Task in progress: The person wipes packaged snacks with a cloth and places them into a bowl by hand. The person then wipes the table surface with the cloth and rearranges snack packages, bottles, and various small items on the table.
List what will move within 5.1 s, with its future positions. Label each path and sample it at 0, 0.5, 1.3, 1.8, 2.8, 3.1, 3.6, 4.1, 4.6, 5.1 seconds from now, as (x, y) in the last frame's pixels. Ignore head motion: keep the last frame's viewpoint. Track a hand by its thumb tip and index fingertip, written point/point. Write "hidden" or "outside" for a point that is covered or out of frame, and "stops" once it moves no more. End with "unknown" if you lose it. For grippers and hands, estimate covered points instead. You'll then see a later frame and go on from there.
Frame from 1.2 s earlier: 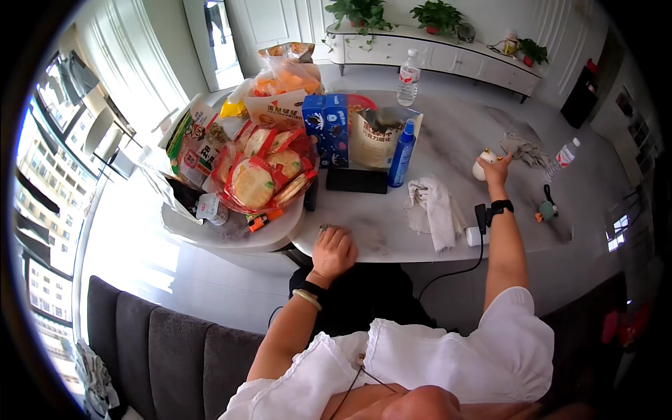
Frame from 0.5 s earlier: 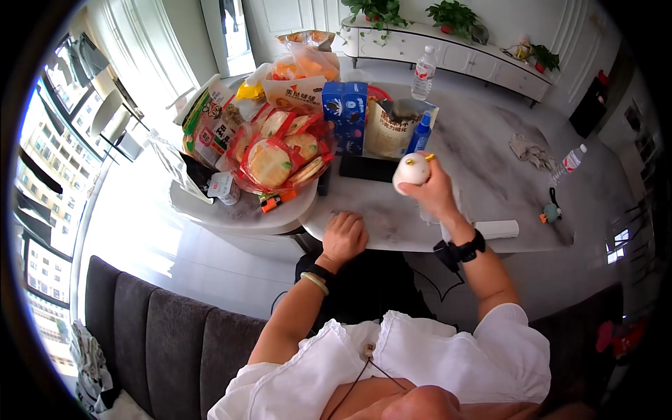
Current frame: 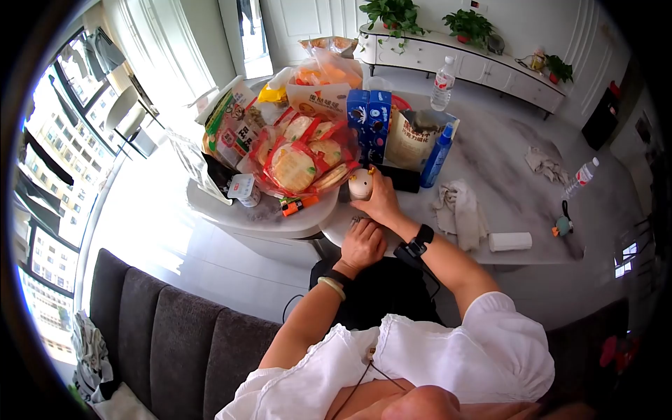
white cloth: (461, 212) (461, 212) (461, 212) (461, 212) (471, 215) (441, 225) (431, 284) (467, 300) (463, 344) (312, 323)
black smartphone: (397, 178) (382, 174) (388, 174) stops
left hand: (382, 237)/(379, 233) (381, 237)/(381, 231) (382, 236)/(382, 232) (370, 233)/(361, 220) (377, 224)/(372, 212) (413, 241)/(411, 220) (405, 286)/(412, 271) (267, 349)/(258, 341) (264, 383)/(239, 381) (281, 359)/(259, 344)
right hand: (355, 202)/(370, 168) (397, 185)/(394, 166) (419, 203)/(419, 182) (490, 264)/(500, 249) (466, 222)/(484, 201) (440, 227)/(447, 204) (437, 274)/(436, 254) (488, 280)/(472, 268) (489, 307)/(476, 307) (368, 275)/(370, 290)

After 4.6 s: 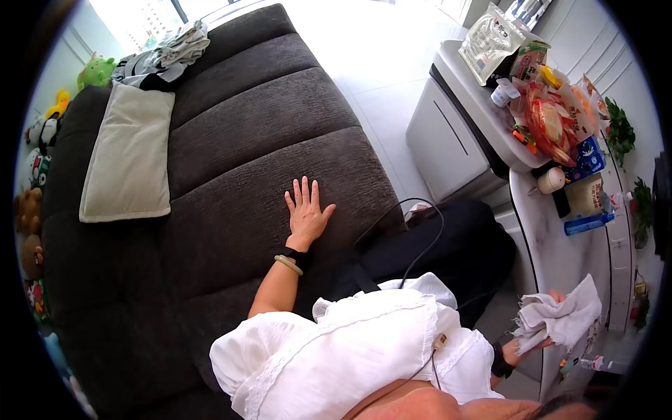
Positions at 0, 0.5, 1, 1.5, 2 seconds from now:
white cloth: (559, 317) (569, 217) (603, 155) hidden hidden
left hand: (332, 207)/(315, 182) (377, 206)/(378, 178) (376, 209)/(371, 182) (452, 167)/(445, 176) (486, 273)/(474, 270)
right hand: (570, 317)/(563, 311) (579, 209)/(567, 219) (597, 155)/(589, 152) unknown

